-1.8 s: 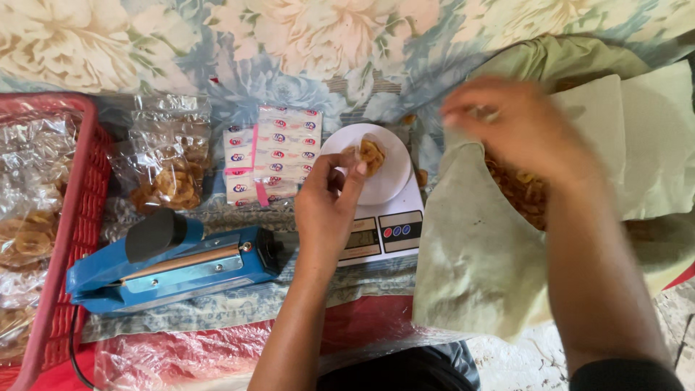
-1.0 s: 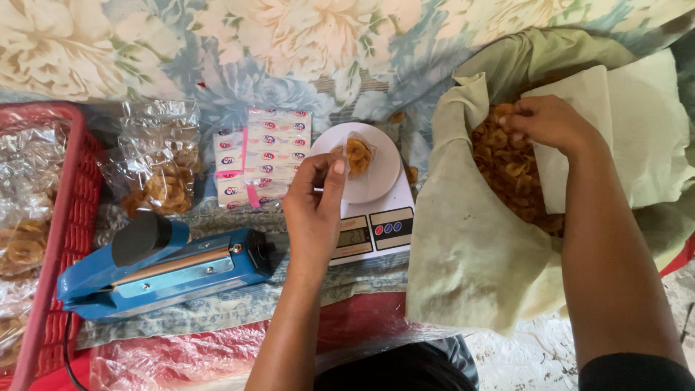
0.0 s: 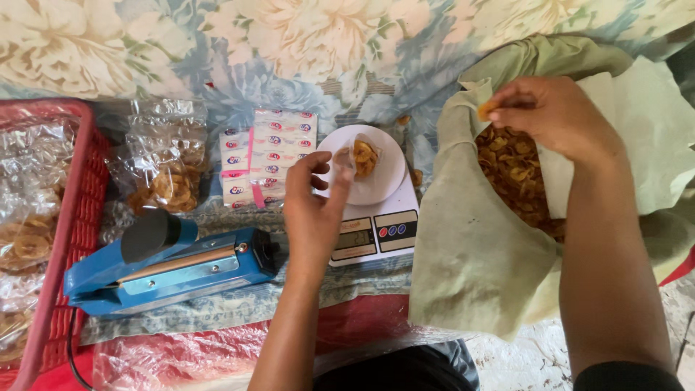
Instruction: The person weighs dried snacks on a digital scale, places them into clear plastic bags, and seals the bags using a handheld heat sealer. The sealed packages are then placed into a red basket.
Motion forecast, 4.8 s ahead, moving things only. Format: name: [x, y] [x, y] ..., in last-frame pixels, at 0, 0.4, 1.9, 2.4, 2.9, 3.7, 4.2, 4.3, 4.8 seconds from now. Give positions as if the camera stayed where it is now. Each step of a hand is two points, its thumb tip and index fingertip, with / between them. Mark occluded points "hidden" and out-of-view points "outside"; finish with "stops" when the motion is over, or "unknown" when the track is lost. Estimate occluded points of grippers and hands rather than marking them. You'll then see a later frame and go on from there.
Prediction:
small banana chip: [486, 110] [360, 168] hidden hidden hidden hidden hidden hidden hidden
left hand: [346, 172]/[328, 155] [344, 176]/[336, 163] [321, 170]/[317, 159] [323, 171]/[317, 158] [326, 174]/[320, 162] [326, 174]/[320, 162] [315, 177]/[309, 165] stops
right hand: [494, 116]/[491, 108] [367, 178]/[366, 168] [504, 128]/[506, 119] [528, 133]/[527, 129] [517, 153]/[526, 141] [513, 170]/[516, 155] [382, 195]/[374, 170] [373, 184]/[364, 166] [398, 145]/[393, 118]

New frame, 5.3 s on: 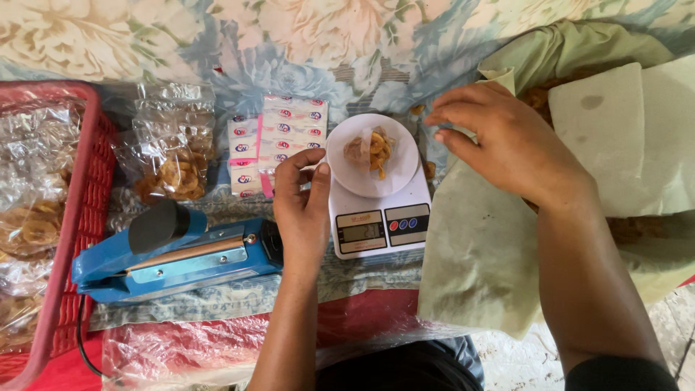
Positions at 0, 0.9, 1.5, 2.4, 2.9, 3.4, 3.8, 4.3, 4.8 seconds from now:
clear plastic bag of banana chips: [371, 151] [376, 151] [376, 144] [380, 145] [380, 145] [377, 145] [407, 170] [387, 170] [379, 165]
left hand: [326, 169]/[319, 154] [343, 175]/[338, 146] [342, 173]/[335, 147] [340, 173]/[333, 146] [326, 170]/[335, 131] [365, 165]/[358, 115] [403, 217]/[400, 141] [392, 203]/[372, 145] [368, 183]/[362, 148]
right hand: [440, 139]/[430, 122] [400, 147]/[396, 139] [401, 141]/[391, 136] [530, 102]/[518, 84] [490, 133]/[481, 102] [401, 144]/[395, 134] [449, 135]/[439, 125] [412, 178]/[408, 148] [406, 148]/[403, 137]

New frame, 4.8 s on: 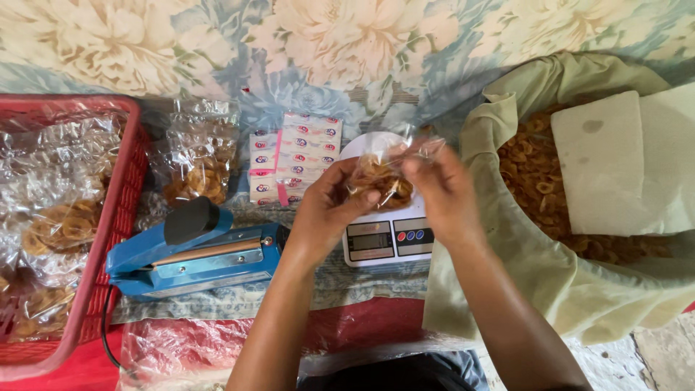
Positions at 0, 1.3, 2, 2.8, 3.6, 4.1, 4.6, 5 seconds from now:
clear plastic bag of banana chips: [387, 178] [355, 150] [369, 157] [389, 152] [379, 164] [386, 154] [367, 162] [366, 164]
left hand: [376, 194]/[371, 162] [364, 165]/[358, 150] [361, 171]/[360, 150] [372, 167]/[366, 132] [351, 154]/[351, 144] [338, 177]/[331, 139] [325, 166]/[353, 139] [379, 195]/[365, 148]
right hand: [411, 163]/[409, 152] [386, 131]/[390, 113] [418, 152]/[406, 127] [419, 137]/[411, 133] [402, 149]/[401, 142] [428, 126]/[427, 124] [393, 162]/[395, 134] [385, 157]/[394, 138]

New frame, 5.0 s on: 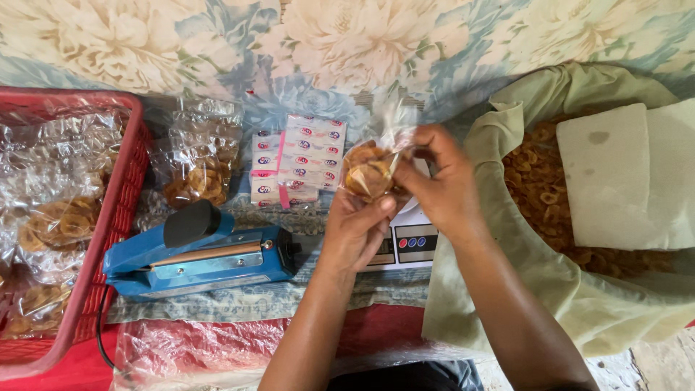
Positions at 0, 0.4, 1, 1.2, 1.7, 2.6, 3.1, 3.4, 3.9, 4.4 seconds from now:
clear plastic bag of banana chips: [374, 168] [363, 175] [352, 177] [361, 175] [363, 185] [378, 194] [392, 201] [393, 204] [373, 204] [374, 171]
left hand: [387, 200]/[374, 153] [348, 177]/[354, 155] [303, 171]/[335, 152] [318, 168]/[347, 145] [315, 170]/[350, 159] [326, 170]/[372, 158] [385, 228]/[379, 164] [379, 222]/[376, 165] [327, 192]/[359, 169] [317, 187]/[340, 156]
right hand: [394, 163]/[403, 144] [401, 163]/[403, 150] [398, 163]/[403, 142] [377, 177]/[382, 151] [398, 157]/[411, 154] [408, 196]/[403, 189] [414, 201]/[410, 170] [407, 202]/[402, 189] [383, 194]/[397, 183] [401, 147]/[395, 145]

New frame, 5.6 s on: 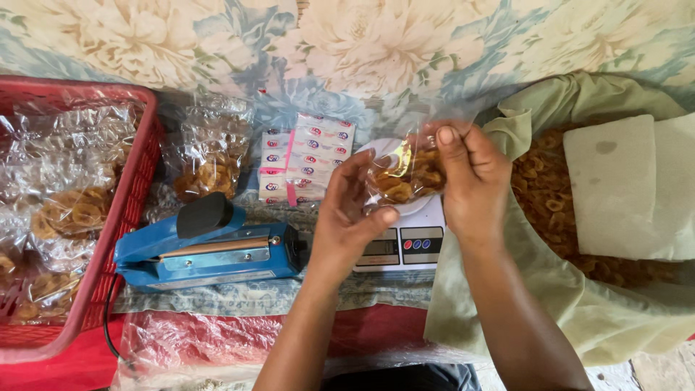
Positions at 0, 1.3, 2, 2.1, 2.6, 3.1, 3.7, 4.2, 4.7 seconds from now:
clear plastic bag of banana chips: [407, 171] [385, 179] [382, 200] [383, 201] [386, 206] [394, 206] [387, 212] [391, 210] [383, 213]
left hand: [398, 210]/[372, 150] [349, 168]/[363, 164] [395, 172]/[391, 169] [394, 171]/[390, 167] [403, 159]/[391, 157] [422, 152]/[404, 153] [410, 165]/[393, 162] [386, 219]/[354, 195] [373, 200]/[358, 197]
right hand: [445, 132]/[429, 133] [421, 151]/[405, 157] [401, 181]/[393, 178] [398, 177]/[390, 183] [400, 186]/[387, 185] [416, 189]/[407, 182] [411, 187]/[399, 182] [415, 183]/[404, 180] [405, 175]/[390, 174]

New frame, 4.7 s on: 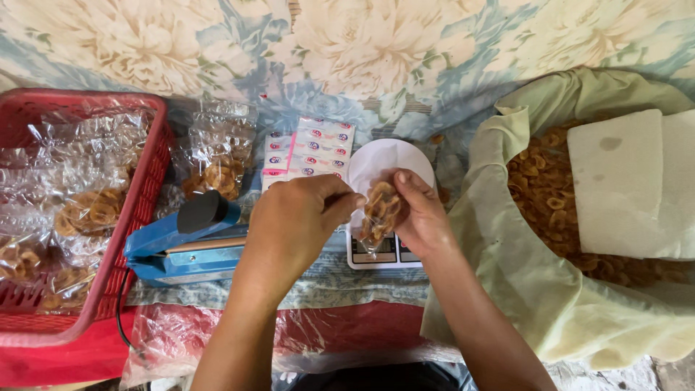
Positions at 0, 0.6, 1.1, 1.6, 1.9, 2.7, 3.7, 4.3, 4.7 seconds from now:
clear plastic bag of banana chips: [377, 213] [328, 213] [270, 229] [243, 253] [228, 257] [226, 260] [222, 265] [229, 263] [234, 261]
left hand: [362, 200]/[348, 197] [316, 220]/[313, 223] [258, 258]/[265, 258] [244, 263]/[252, 262] [247, 267]/[255, 265] [194, 272]/[210, 276] [181, 277]/[196, 280] [217, 272]/[233, 272] [219, 272]/[235, 272]
right hand: [401, 175]/[387, 174] [341, 189]/[319, 192] [245, 201]/[238, 191] [279, 222]/[276, 204] [262, 280]/[235, 240] [256, 260]/[246, 247] [263, 277]/[251, 271] [266, 283]/[252, 279] [274, 265]/[263, 244]

